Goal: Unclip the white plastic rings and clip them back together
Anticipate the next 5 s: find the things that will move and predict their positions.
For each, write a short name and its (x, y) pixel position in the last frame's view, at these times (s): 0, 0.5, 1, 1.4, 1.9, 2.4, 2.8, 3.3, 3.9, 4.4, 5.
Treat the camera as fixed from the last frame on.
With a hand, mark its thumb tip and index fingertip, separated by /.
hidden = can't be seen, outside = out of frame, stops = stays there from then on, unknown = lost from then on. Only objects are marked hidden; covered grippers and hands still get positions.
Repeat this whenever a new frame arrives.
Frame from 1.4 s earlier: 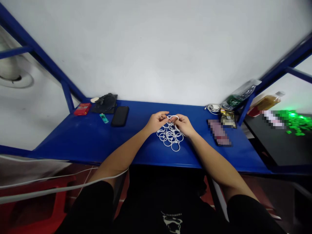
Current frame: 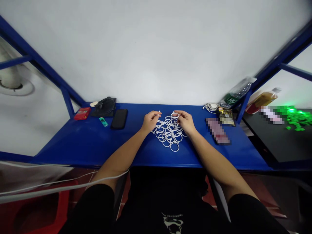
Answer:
left hand: (158, 115)/(161, 114) (157, 116)/(161, 116) (155, 117)/(160, 119) (155, 117)/(162, 117) (155, 118)/(162, 115) (162, 119)/(164, 118) (168, 124)/(168, 120) (163, 118)/(163, 121) (165, 121)/(163, 125) (167, 121)/(166, 123) (165, 123)/(164, 122)
right hand: (177, 117)/(174, 112) (175, 115)/(175, 112) (179, 111)/(176, 110) (180, 114)/(173, 112) (180, 116)/(173, 114) (174, 116)/(169, 114) (178, 110)/(174, 109) (167, 122)/(165, 121) (170, 122)/(168, 124) (174, 120)/(168, 121) (167, 124)/(168, 118)

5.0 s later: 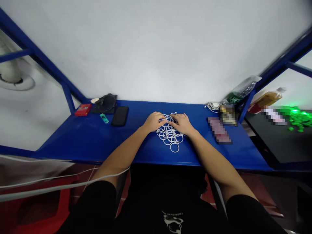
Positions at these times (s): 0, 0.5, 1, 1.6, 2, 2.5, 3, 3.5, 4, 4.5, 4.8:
white plastic ring: (174, 114) (173, 117) (170, 118) (171, 121) (168, 120) (166, 120) (167, 121) (167, 120) (169, 120) (181, 107) (181, 113)
left hand: (166, 121)/(166, 120) (168, 124)/(168, 118) (168, 125)/(169, 121) (168, 125)/(168, 121) (167, 124)/(169, 118) (167, 120)/(168, 118) (166, 119)/(167, 120) (168, 118)/(168, 120) (168, 118)/(168, 120) (164, 115)/(164, 113) (161, 116)/(162, 115)
right hand: (168, 122)/(169, 116) (170, 120)/(170, 114) (170, 121)/(169, 120) (176, 120)/(171, 117) (173, 118)/(172, 119) (169, 120)/(167, 120) (169, 120)/(167, 119) (170, 120)/(168, 121) (170, 119)/(168, 121) (184, 110)/(181, 107) (181, 115)/(178, 111)

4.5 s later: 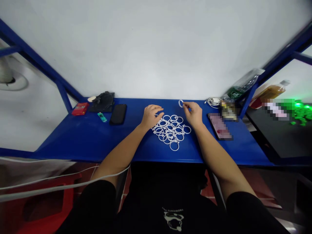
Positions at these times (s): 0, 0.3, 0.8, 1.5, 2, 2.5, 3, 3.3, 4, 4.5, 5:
white plastic ring: (181, 103) (180, 110) (179, 107) (177, 105) stops
white plastic ring: (174, 118) (174, 118) (174, 118) (174, 118) (173, 118) (172, 115) (171, 116) (171, 116) (171, 117) (172, 108) (181, 109)
left hand: (163, 112)/(163, 110) (161, 113)/(161, 112) (168, 123)/(168, 120) (167, 123)/(168, 120) (167, 121)/(167, 120) (168, 120)/(168, 118) (166, 117)/(168, 116) (167, 117)/(167, 117) (168, 116)/(168, 117) (165, 114)/(167, 109) (167, 120)/(168, 118)
right hand: (183, 106)/(181, 103) (181, 111)/(178, 107) (180, 109)/(177, 104) (178, 113)/(177, 109) (171, 119)/(169, 116) (169, 118)/(168, 116) (168, 120)/(167, 112) (168, 120)/(166, 112) (170, 116)/(168, 116) (174, 113)/(171, 112) (186, 111)/(182, 110)

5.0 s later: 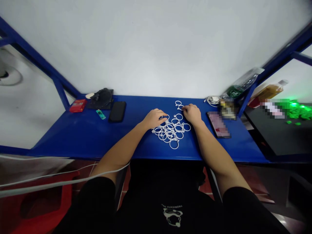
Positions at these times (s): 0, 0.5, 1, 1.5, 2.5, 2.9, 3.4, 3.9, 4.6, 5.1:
white plastic ring: (181, 107) (170, 100) stops
white plastic ring: (179, 117) (178, 117) (178, 117) (170, 115) (177, 108) (179, 112) (175, 104) stops
right hand: (185, 109)/(182, 108) (177, 115)/(173, 112) (175, 116)/(173, 115) (169, 114)/(166, 114) (176, 109)/(174, 109) (180, 111)/(177, 109) (176, 112)/(174, 110) (173, 115)/(172, 110) (170, 116)/(166, 116) (170, 115)/(165, 115)

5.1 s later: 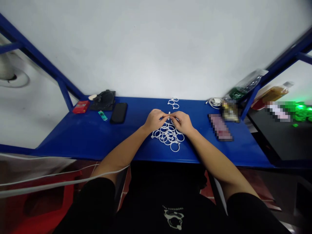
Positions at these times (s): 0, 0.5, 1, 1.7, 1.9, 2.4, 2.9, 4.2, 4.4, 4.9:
white plastic ring: (168, 115) (164, 112) (168, 107) stops
white plastic ring: hidden hidden hidden (157, 113) (158, 113) (168, 114) (171, 116) (161, 107) stops
left hand: (168, 116)/(167, 118) (162, 111)/(165, 109) (159, 113)/(159, 112) (158, 113)/(157, 111) (158, 115)/(157, 115) (164, 114)/(166, 110) (167, 116)/(168, 115) (162, 115)/(163, 112) (164, 117)/(166, 115) (166, 121)/(167, 119)
right hand: (171, 117)/(166, 117) (173, 114)/(169, 111) (172, 118)/(169, 117) (171, 119)/(169, 118) (171, 120)/(168, 118) (167, 119)/(167, 110) (169, 118)/(167, 112) (172, 120)/(171, 119) (173, 120)/(172, 117) (178, 121)/(175, 121)

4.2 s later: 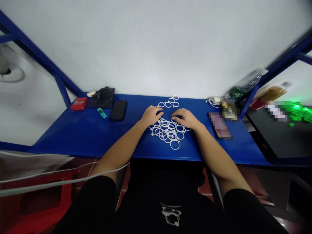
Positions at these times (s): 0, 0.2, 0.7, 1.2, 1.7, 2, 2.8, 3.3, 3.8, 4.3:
white plastic ring: hidden (176, 118) (176, 117) (170, 113) (168, 115) (168, 115) (184, 108) (183, 101) stops
white plastic ring: hidden hidden hidden hidden hidden hidden hidden (163, 121) (166, 116) (167, 116)
left hand: (162, 113)/(163, 110) (164, 115)/(166, 113) (166, 119)/(167, 117) (168, 117)/(166, 119) (166, 117)/(162, 120) (165, 115)/(161, 120) (167, 121)/(167, 119) (166, 120)/(165, 122) (165, 113)/(164, 115) (165, 112)/(165, 115)
right hand: (172, 118)/(170, 117) (173, 118)/(172, 116) (178, 119)/(174, 119) (169, 116)/(168, 117) (169, 116)/(167, 118) (168, 116)/(166, 118) (182, 109)/(181, 106) (178, 111)/(178, 108) (175, 111)/(173, 107) (170, 116)/(166, 115)

